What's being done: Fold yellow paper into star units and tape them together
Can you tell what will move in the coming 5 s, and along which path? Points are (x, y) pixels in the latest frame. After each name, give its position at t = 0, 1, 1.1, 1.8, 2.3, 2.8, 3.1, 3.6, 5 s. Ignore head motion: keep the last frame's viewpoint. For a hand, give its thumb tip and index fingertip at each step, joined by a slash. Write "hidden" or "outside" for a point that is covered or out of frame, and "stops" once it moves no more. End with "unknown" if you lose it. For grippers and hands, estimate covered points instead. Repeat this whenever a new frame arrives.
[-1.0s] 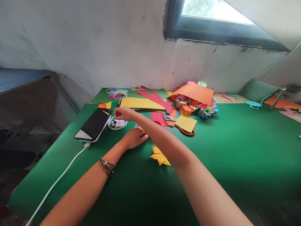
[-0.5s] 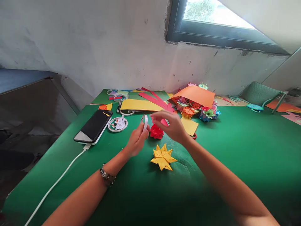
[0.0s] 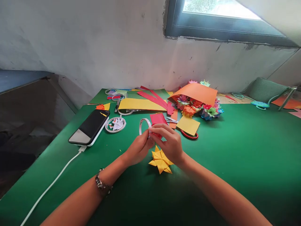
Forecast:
left hand: (155, 136)/(156, 139) (156, 139)/(157, 144) (155, 139)/(156, 145) (156, 139)/(156, 144) (156, 139)/(156, 144) (154, 140)/(155, 143) (153, 140)/(156, 142) (153, 138)/(154, 142) (155, 140)/(157, 143)

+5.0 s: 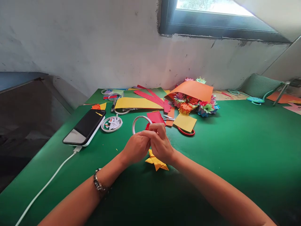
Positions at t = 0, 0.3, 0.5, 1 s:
left hand: (150, 138)/(153, 141) (151, 137)/(152, 141) (149, 136)/(149, 140) (149, 133)/(149, 136)
right hand: (150, 134)/(136, 131) (152, 134)/(140, 129) (150, 134)/(141, 132) (152, 131)/(144, 129)

